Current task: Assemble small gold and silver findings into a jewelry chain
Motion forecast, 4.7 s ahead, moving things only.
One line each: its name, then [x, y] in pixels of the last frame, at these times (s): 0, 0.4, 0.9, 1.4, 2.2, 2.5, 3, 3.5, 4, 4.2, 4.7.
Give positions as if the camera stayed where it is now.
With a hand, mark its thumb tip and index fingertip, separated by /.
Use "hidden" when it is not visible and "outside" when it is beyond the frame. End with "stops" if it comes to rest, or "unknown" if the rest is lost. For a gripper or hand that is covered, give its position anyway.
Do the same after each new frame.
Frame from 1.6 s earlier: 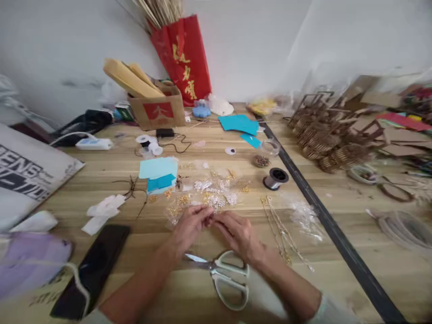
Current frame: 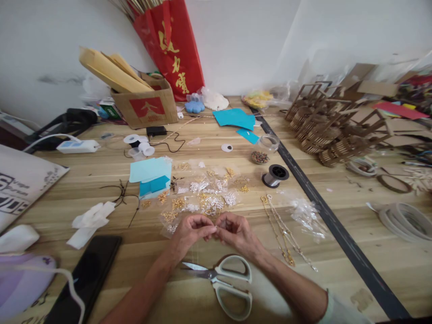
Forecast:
right hand: [212, 230]/[215, 231] [213, 230]/[216, 232] [215, 231]/[214, 229] [215, 232]/[217, 231] [222, 219]/[224, 225] [224, 218]/[221, 223] [227, 213]/[226, 216] [226, 213]/[226, 218] [223, 216]/[224, 222] stops

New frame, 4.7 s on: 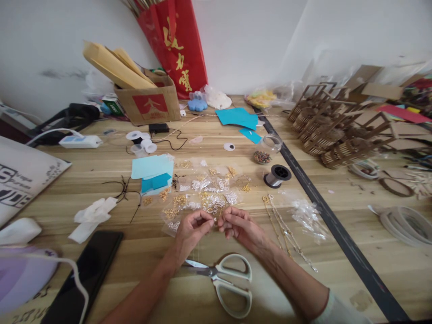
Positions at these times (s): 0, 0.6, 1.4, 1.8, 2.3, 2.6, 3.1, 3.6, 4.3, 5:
thin wire with small beads and findings: [215, 221] [216, 221] [219, 228] [220, 232] [220, 234] [219, 236] [218, 232] [217, 228] [217, 224] [218, 223]
left hand: [216, 222]/[213, 225] [216, 222]/[213, 226] [220, 224]/[217, 235] [222, 229]/[218, 237] [221, 235]/[217, 239] [220, 235]/[218, 242] [217, 228]/[216, 232] [218, 228]/[215, 230] [219, 224]/[214, 226] [218, 224]/[216, 220]
right hand: [226, 215]/[224, 221] [219, 225]/[219, 222] [220, 221]/[222, 225] [220, 224]/[221, 228] [218, 227]/[219, 232] [218, 230]/[217, 235] [219, 226]/[219, 230] stops

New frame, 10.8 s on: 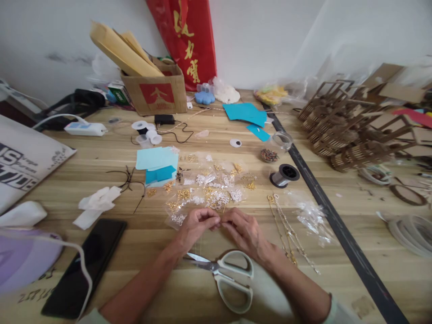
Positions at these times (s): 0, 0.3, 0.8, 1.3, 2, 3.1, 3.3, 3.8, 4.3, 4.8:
thin wire with small beads and findings: [221, 221] [221, 223] [222, 225] [222, 219] [221, 223] [222, 223] [223, 224] [224, 227] [224, 235] [224, 238]
left hand: [223, 221]/[219, 223] [223, 225]/[220, 226] [225, 229]/[219, 227] [222, 223]/[218, 222] [220, 224]/[219, 225] [220, 223]/[220, 226] [221, 224]/[221, 228] [222, 227]/[220, 229] [222, 233]/[222, 236] [223, 236]/[223, 243]
right hand: [225, 225]/[220, 227] [224, 225]/[220, 228] [223, 225]/[223, 227] [236, 211]/[232, 213] [223, 224]/[221, 225] [225, 223]/[222, 222] [223, 223]/[221, 224] [224, 225]/[224, 228] [223, 237]/[225, 236] [223, 240]/[226, 242]

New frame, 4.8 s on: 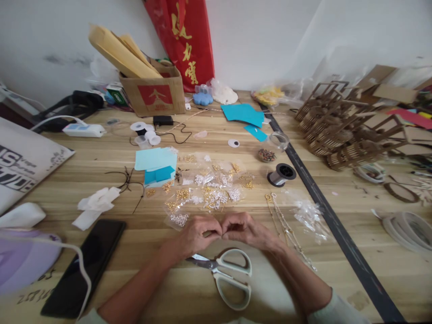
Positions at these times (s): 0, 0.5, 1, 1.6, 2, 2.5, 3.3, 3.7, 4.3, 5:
thin wire with small beads and findings: [222, 237] [222, 230] [223, 226] [221, 221] [220, 223] [221, 225] [218, 218] stops
left hand: [221, 234]/[222, 242] [221, 229]/[218, 231] [222, 226]/[217, 229] [219, 221]/[215, 222] [218, 222]/[219, 221] [221, 224]/[219, 225] [216, 216]/[215, 219] stops
right hand: [221, 238]/[225, 240] [222, 228]/[224, 231] [226, 223]/[227, 226] [225, 222]/[224, 217] [223, 223]/[223, 226] [222, 221]/[222, 225] [223, 217]/[227, 223] [229, 211]/[229, 216] [227, 219]/[228, 215] [228, 216]/[229, 214]

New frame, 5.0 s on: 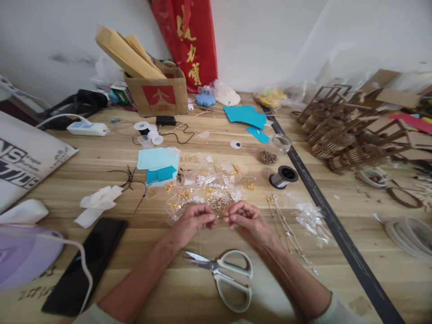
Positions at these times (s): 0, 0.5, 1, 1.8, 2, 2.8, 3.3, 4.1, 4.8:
left hand: [217, 218]/[215, 220] [218, 217]/[216, 220] [219, 219]/[219, 220] [219, 218]/[218, 220] [219, 218]/[218, 219] [219, 218]/[217, 220] [221, 220]/[220, 212] [224, 223]/[219, 218] [224, 223]/[218, 218]
right hand: [230, 217]/[231, 215] [228, 219]/[229, 217] [224, 221]/[224, 220] [223, 220]/[223, 222] [225, 221]/[225, 225] [223, 224]/[225, 228] [223, 221]/[223, 226] [218, 227]/[219, 211] [222, 219]/[223, 223]

